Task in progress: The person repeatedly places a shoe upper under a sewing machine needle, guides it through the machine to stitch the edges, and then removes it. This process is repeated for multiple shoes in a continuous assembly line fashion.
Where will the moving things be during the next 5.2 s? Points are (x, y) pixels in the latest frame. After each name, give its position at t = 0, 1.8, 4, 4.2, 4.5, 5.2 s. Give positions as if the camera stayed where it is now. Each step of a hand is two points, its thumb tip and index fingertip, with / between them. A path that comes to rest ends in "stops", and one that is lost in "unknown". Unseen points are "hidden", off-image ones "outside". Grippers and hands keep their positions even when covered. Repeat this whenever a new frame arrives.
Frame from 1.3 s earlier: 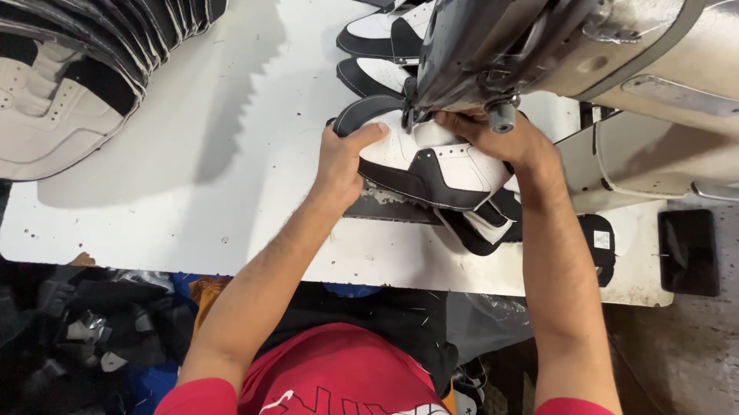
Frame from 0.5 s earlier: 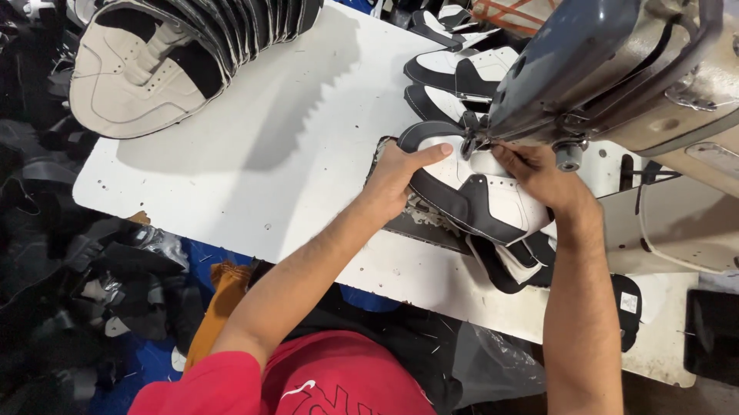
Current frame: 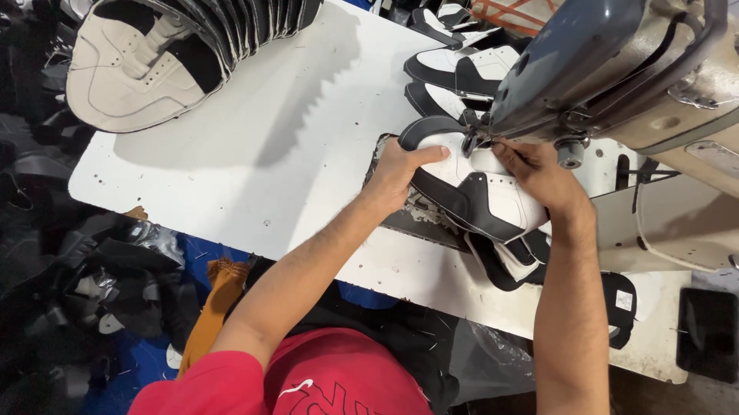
black and white shoe upper: (473, 181) (483, 179) (460, 88) (461, 76) (452, 100) (452, 100)
black and white shoe upper: (139, 69) (139, 69) (139, 69) (139, 69) (139, 69) (339, 204)
black and white shoe tongue: hidden (571, 175) (571, 175) (571, 175) (558, 163) (588, 197)
left hand: (445, 153)/(448, 143) (441, 148)/(443, 137) (425, 75)/(439, 72) (410, 83)/(418, 77) (240, 115)/(202, 72) (358, 276)/(359, 232)
right hand: (498, 152)/(493, 144) (439, 383)/(427, 408) unknown

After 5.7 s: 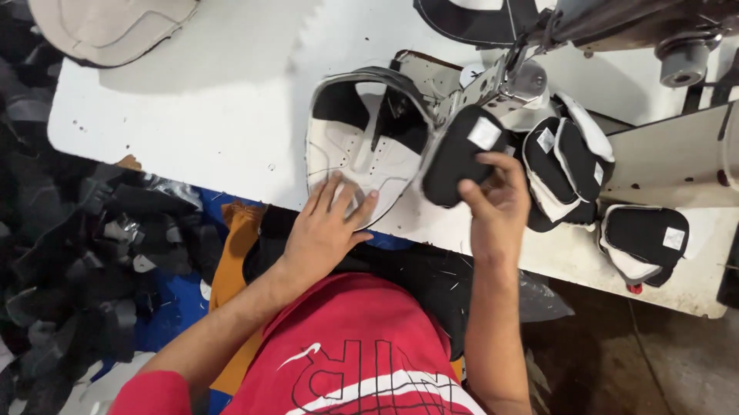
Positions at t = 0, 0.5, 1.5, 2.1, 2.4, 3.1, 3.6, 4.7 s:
black and white shoe upper: (365, 148) (365, 145) (379, 147) (429, 190) (434, 198) (531, 150) (525, 100) (530, 106)
black and white shoe tongue: (462, 156) (371, 135) (371, 138) (417, 207) (429, 212) (529, 183) (551, 94) (558, 88)
left hand: (372, 238)/(377, 192) (361, 226)/(376, 191) (356, 204)/(365, 172) (356, 200)/(366, 181) (369, 200)/(377, 182) (445, 155)/(455, 138) (471, 72)/(477, 61) (483, 69)/(485, 63)
right hand: (459, 186)/(482, 160) (375, 158)/(383, 133) (392, 194)/(392, 184) (453, 204)/(457, 178) (460, 213)/(465, 190) (557, 208)/(625, 162) (583, 114)/(628, 81) (727, 199)/outside

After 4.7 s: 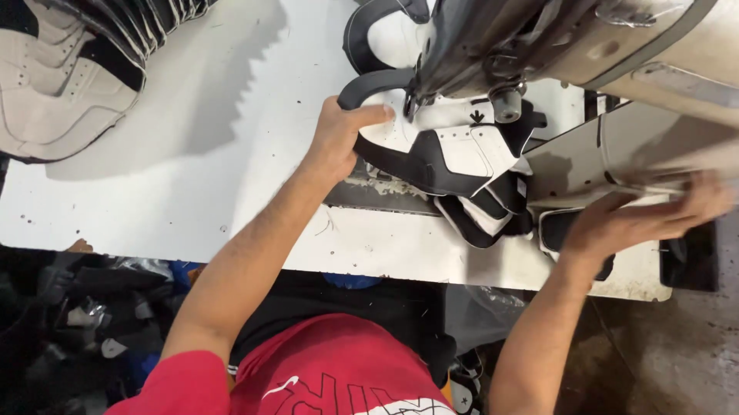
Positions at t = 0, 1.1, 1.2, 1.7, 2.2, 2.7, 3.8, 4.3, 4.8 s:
black and white shoe upper: (433, 136) (435, 137) (432, 135) (436, 119) (394, 31) (398, 24) stops
black and white shoe upper: (60, 92) (60, 92) (60, 92) (60, 92) (60, 92) (60, 92) (290, 205) (286, 205) (290, 197)
black and white shoe tongue: (456, 115) (456, 121) (452, 120) (456, 100) hidden hidden hidden hidden hidden
black and white shoe tongue: (506, 137) (506, 137) (506, 137) (506, 137) (506, 137) (487, 136) (464, 185) (311, 187) (309, 186)
left hand: (388, 112)/(390, 107) (390, 90)/(397, 75) (387, 91)/(395, 81) (369, 60)/(388, 63) (371, 15)/(374, 9) (202, 122)/(171, 89) (330, 277)/(329, 237) (323, 277)/(326, 239) (327, 274)/(316, 228)
right hand: (623, 180)/(681, 185) (608, 160)/(688, 166) unknown

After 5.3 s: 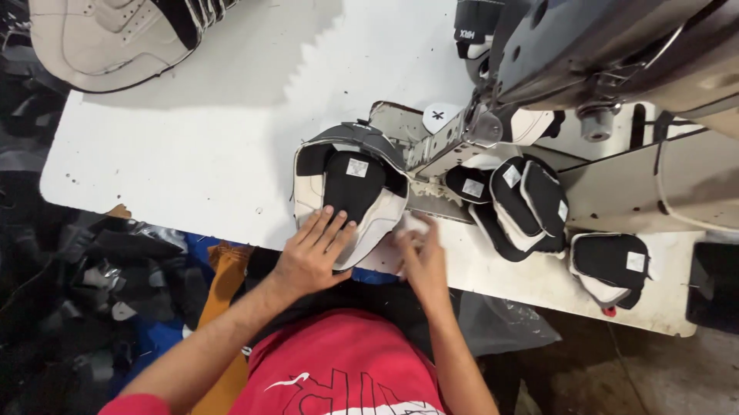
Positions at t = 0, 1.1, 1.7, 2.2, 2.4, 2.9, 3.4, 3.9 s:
black and white shoe upper: (349, 194) (411, 237) (404, 234) (420, 222) (487, 187) (525, 113) (531, 128) (526, 132)
black and white shoe tongue: (351, 187) (410, 242) (416, 246) (433, 245) (493, 224) (517, 121) (493, 121) (511, 122)
left hand: (352, 266)/(350, 221) (341, 241)/(350, 218) (346, 231)/(354, 212) (362, 226)/(370, 205) (402, 198)/(414, 178) (437, 115)/(443, 91) (443, 115)/(449, 94) (434, 113)/(439, 100)
right hand: (407, 229)/(419, 214) (435, 246)/(438, 231) (442, 249)/(450, 222) (459, 253)/(467, 224) (509, 259)/(562, 210) (538, 144)/(566, 100) (501, 113)/(501, 96) (683, 184)/(723, 168)

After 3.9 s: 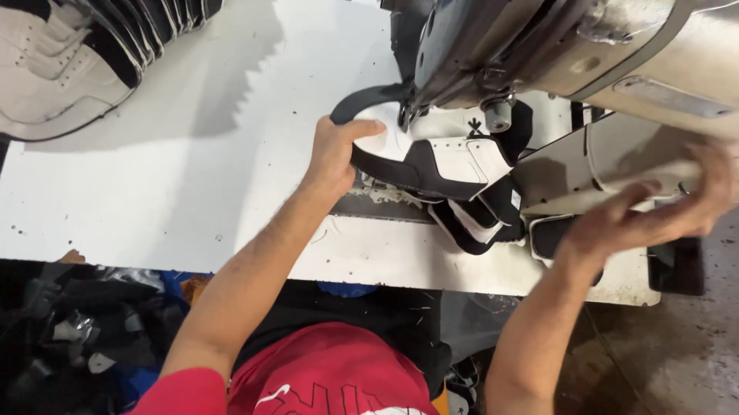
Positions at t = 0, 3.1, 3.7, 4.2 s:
black and white shoe tongue: hidden (338, 159) (518, 163) (514, 159)
left hand: (378, 127)/(382, 114) (325, 174)/(315, 158) (245, 124)/(224, 99) (156, 91)/(151, 99)
right hand: (619, 160)/(647, 142) outside (526, 208)/(557, 184) (664, 215)/(691, 203)

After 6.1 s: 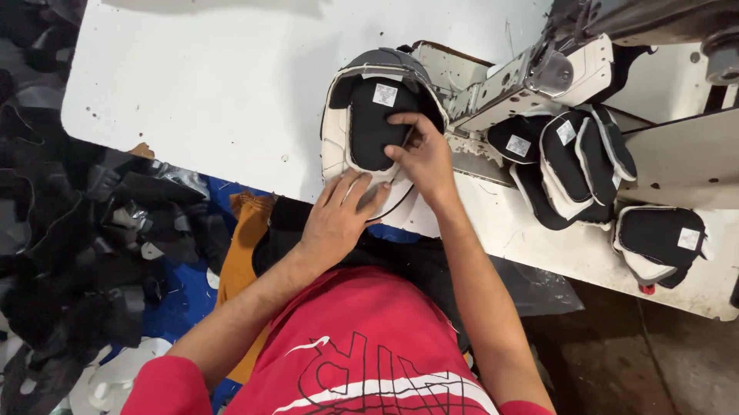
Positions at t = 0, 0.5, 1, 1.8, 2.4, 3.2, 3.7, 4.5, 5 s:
black and white shoe upper: (379, 136) (380, 132) (375, 133) (431, 205) (428, 206) (542, 153) (556, 91) (553, 96) (555, 87)
black and white shoe tongue: (379, 123) (379, 125) (373, 124) (439, 218) (442, 219) (545, 181) (575, 86) (540, 81) (569, 75)
left hand: (367, 213)/(387, 185) (382, 220)/(379, 168) (362, 192)/(378, 155) (374, 205)/(383, 185) (374, 204)/(384, 184) (454, 151)/(467, 133) (486, 73)/(493, 52) (488, 67)/(493, 50) (483, 55)/(489, 42)
right hand: (386, 152)/(392, 119) (384, 158)/(392, 128) (407, 178)/(399, 176) (471, 212)/(478, 200) (467, 229)/(477, 197) (561, 210)/(630, 146) (597, 119)/(635, 60) (565, 74)/(572, 50) (691, 126)/(724, 94)

